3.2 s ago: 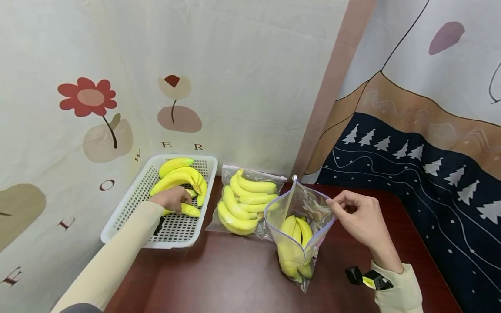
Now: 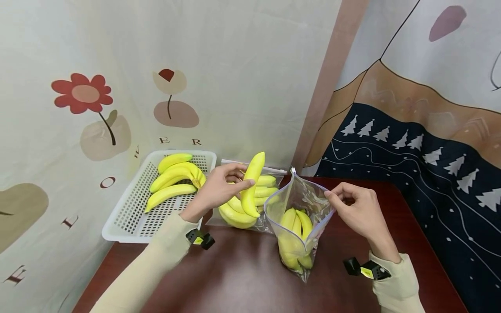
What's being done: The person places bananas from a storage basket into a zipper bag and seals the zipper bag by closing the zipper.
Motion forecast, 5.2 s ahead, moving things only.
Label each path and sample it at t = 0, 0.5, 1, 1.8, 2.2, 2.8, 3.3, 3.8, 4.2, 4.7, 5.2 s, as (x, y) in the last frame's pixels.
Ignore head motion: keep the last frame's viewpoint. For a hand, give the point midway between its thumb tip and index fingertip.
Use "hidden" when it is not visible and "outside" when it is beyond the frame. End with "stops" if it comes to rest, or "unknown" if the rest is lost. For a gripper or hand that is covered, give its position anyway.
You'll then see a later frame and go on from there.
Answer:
yellow banana: (250, 183) (272, 183) (290, 200) (289, 217) (286, 224) stops
large yellow banana: (168, 193) (168, 193) (168, 193) (168, 193) (168, 193) (168, 193) (168, 193) (168, 193) (172, 191) (174, 190) (177, 196)
left hand: (245, 177) (268, 178) (288, 200) (283, 199) (288, 196) (266, 187) (238, 180) (213, 176) (195, 180) (180, 188) (171, 196)

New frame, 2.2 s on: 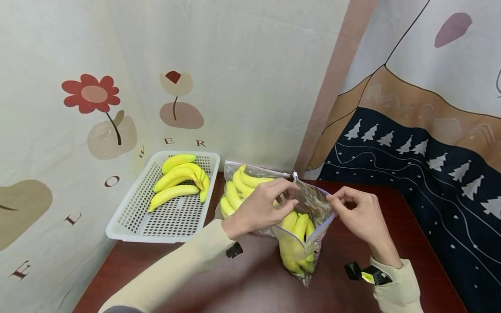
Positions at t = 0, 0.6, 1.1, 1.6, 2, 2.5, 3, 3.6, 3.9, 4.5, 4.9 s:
large yellow banana: (171, 192) (171, 192) (171, 192) (171, 192) (176, 190) (179, 189) (182, 195) (177, 200) (173, 201) (176, 196) (191, 191)
left hand: (291, 198) (270, 189) (242, 181) (216, 177) (198, 180) (183, 188) (174, 196) (173, 200) (173, 196) (178, 187) (191, 182)

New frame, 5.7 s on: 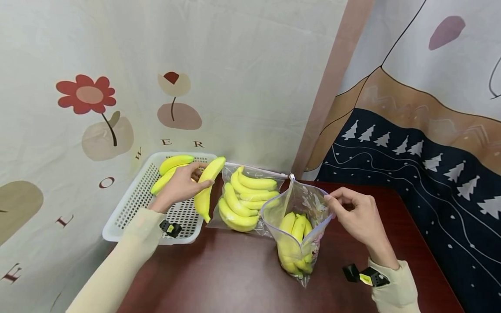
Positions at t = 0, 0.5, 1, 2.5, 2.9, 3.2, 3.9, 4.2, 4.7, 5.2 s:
large yellow banana: (204, 187) (220, 185) (240, 185) (287, 212) (286, 212) (284, 216) (288, 229) stops
left hand: (203, 175) (219, 173) (240, 172) (291, 207) (283, 212) (278, 218) (255, 211) (269, 209) (281, 210) (277, 213)
right hand: (320, 200) (320, 198) (320, 200) (317, 200) (316, 201) (314, 201) (318, 203) (318, 200) (325, 221) (322, 214)

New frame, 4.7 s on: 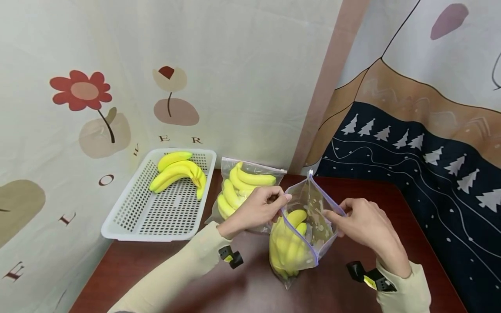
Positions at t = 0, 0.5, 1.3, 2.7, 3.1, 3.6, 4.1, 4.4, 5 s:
bunch of bananas: (177, 171) (177, 171) (177, 171) (182, 172) (182, 173) (180, 179) (178, 182) (178, 180) (178, 175)
left hand: (280, 206) (276, 209) (259, 201) (185, 169) (175, 172) (173, 178) (169, 181) (169, 178) (171, 166)
right hand: (324, 216) (322, 210) (326, 203) (328, 208) (328, 209) (330, 211) (329, 210) (328, 205) (325, 204)

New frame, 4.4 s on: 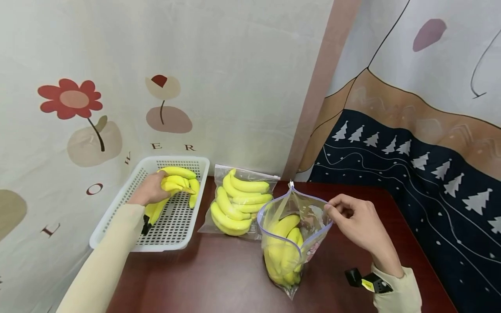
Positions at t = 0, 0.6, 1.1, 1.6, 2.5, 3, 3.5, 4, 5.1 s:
bunch of bananas: (170, 188) (170, 182) (176, 172) (195, 173) (233, 178) (250, 178) (270, 195) (284, 220) (285, 226)
left hand: (161, 185) (164, 173) (167, 162) (187, 161) (224, 163) (240, 162) (259, 179) (276, 201) (278, 213)
right hand: (321, 211) (318, 209) (315, 208) (315, 206) (313, 205) (315, 205) (313, 205) (312, 205) (309, 204)

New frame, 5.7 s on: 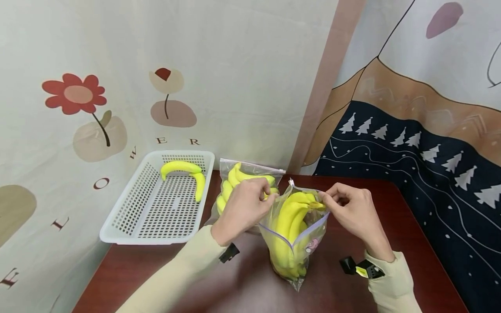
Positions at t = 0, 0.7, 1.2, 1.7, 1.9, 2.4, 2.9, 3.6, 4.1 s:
left hand: (266, 197) (262, 210) (272, 210) (270, 213) (264, 209) (237, 181) (204, 166) (191, 178) (192, 188)
right hand: (316, 199) (323, 209) (312, 211) (318, 210) (323, 210) stops

